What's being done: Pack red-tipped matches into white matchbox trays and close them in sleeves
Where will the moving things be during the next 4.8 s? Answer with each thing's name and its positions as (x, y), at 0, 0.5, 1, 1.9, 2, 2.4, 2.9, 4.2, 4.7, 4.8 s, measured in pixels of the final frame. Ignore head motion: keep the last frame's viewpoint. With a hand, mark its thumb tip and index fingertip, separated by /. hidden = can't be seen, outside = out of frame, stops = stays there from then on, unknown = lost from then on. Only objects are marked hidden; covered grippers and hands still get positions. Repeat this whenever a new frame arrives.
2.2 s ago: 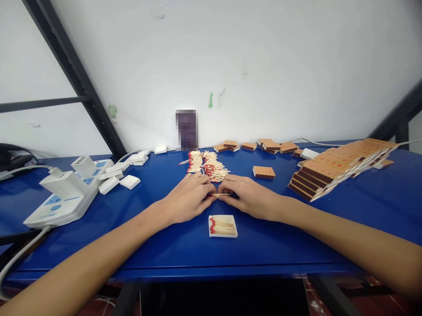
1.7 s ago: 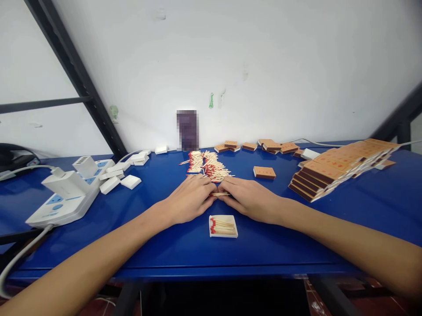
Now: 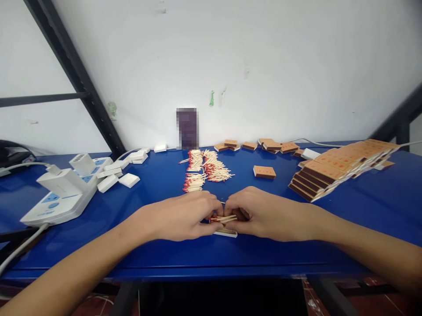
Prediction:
white matchbox tray with matches: (224, 227) (224, 227) (224, 227) (224, 227) (224, 227) (221, 224) (218, 231) (215, 231) stops
left hand: (220, 227)/(215, 226) (214, 222)/(215, 225) (221, 212)/(212, 217) (197, 198)/(189, 199) (197, 200)/(192, 200) (191, 189)/(188, 193) (193, 184)/(188, 189) (183, 178)/(186, 180) (179, 188)/(181, 191) (179, 192)/(182, 195)
right hand: (223, 228)/(239, 232) (225, 228)/(232, 226) (222, 223)/(233, 220) (221, 202)/(223, 202) (222, 200)/(224, 203) (224, 216)/(229, 218) (222, 252)/(201, 219) (199, 194)/(201, 197) stops

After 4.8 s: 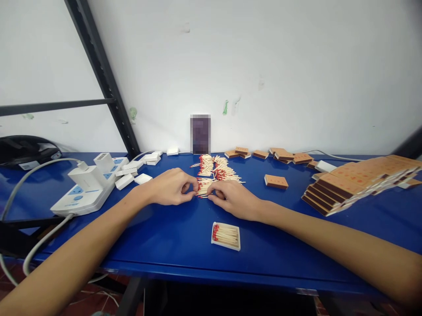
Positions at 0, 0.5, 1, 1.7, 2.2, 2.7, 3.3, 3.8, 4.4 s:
left hand: (191, 194)/(194, 197) (193, 195)/(195, 198) (201, 202)/(201, 204) (192, 194)/(193, 195) (201, 201)/(202, 203) (201, 193)/(199, 195) (201, 194)/(199, 196) (203, 195)/(202, 198) (200, 194)/(204, 197)
right hand: (212, 197)/(210, 199) (216, 206)/(216, 204) (213, 205)/(213, 203) (213, 203)/(215, 205) (214, 202)/(214, 203) (220, 193)/(213, 196) (219, 198)/(212, 201) stops

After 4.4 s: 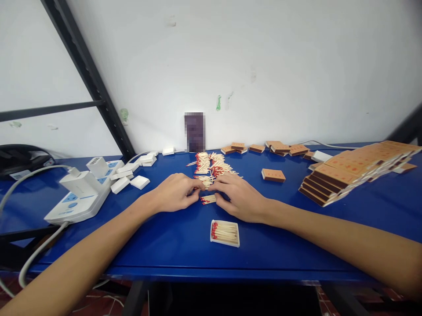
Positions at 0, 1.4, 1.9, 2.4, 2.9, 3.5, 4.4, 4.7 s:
small bunch of red-tipped matches: (208, 199) (209, 199) (211, 201) (210, 201) (211, 199) (213, 201) (226, 229) (226, 230)
left hand: (197, 193)/(202, 196) (209, 203)/(204, 201) (211, 205)/(207, 202) (209, 206)/(204, 205) (213, 203)/(203, 204) (214, 203)/(205, 204) (227, 237)/(216, 230) (213, 210)/(217, 211)
right hand: (216, 194)/(208, 194) (216, 201)/(215, 200) (214, 204)/(216, 203) (215, 203)/(219, 204) (216, 203)/(218, 203) (218, 204)/(222, 205) (233, 236)/(242, 235) (238, 233)/(245, 237)

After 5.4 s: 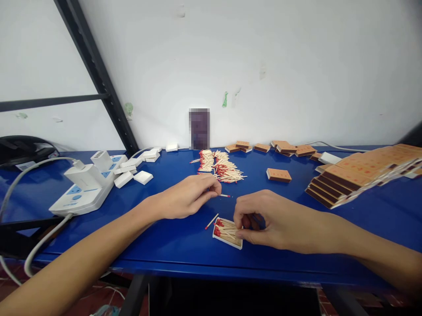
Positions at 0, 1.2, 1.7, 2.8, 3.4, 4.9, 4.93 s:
white matchbox tray with matches: (228, 233) (228, 230) (228, 228) (223, 221) stops
left hand: (216, 193)/(220, 197) (225, 231)/(217, 216) (209, 221)/(205, 219) (219, 235)/(211, 210) (202, 190)/(199, 191) (194, 201)/(191, 202) (194, 201)/(191, 202)
right hand: (241, 234)/(245, 237) (236, 237)/(232, 223) (236, 243)/(220, 229) (235, 209)/(230, 212) (228, 193)/(222, 193) (232, 210)/(239, 213) (232, 213)/(239, 216)

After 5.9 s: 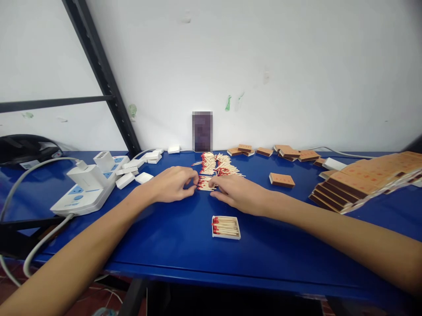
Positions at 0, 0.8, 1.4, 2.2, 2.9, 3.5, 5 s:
white matchbox tray with matches: (226, 227) (226, 227) (226, 227) (225, 223) (221, 210) (222, 216) hidden
orange matchbox sleeve: (282, 180) (282, 180) (282, 180) (260, 197) (242, 211) (234, 218) (316, 204)
left hand: (194, 187)/(193, 187) (196, 192)/(195, 194) (206, 210)/(205, 209) (226, 238)/(220, 218) (226, 224)/(216, 211) (234, 243)/(240, 198) (153, 183)/(160, 171)
right hand: (214, 194)/(215, 194) (211, 190)/(214, 194) (229, 204)/(234, 210) (274, 184)/(267, 176) (242, 219)/(230, 196) (234, 232)/(226, 217) (254, 155)/(252, 152)

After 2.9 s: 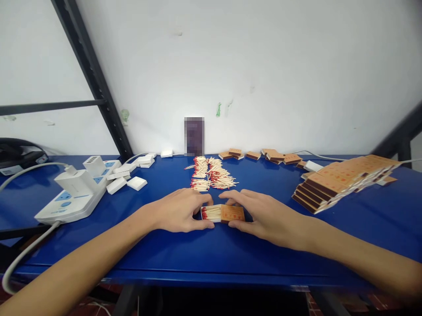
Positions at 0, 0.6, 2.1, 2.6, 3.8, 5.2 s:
orange matchbox sleeve: (232, 213) (225, 221) (298, 205) stops
empty white matchbox tray: (117, 185) (117, 185) (119, 186) (167, 178) (211, 218) (216, 237)
small bunch of red-tipped matches: hidden hidden hidden hidden (219, 184) (213, 210)
left hand: (217, 226)/(208, 214) (225, 244)/(230, 201) (146, 188)/(154, 176) (178, 183)/(173, 176) (210, 228)/(212, 211) (197, 207)/(205, 204)
right hand: (232, 221)/(221, 200) (224, 234)/(217, 220) (244, 160)/(242, 157) (232, 154)/(230, 148) (229, 185)/(229, 187) (221, 209)/(216, 212)

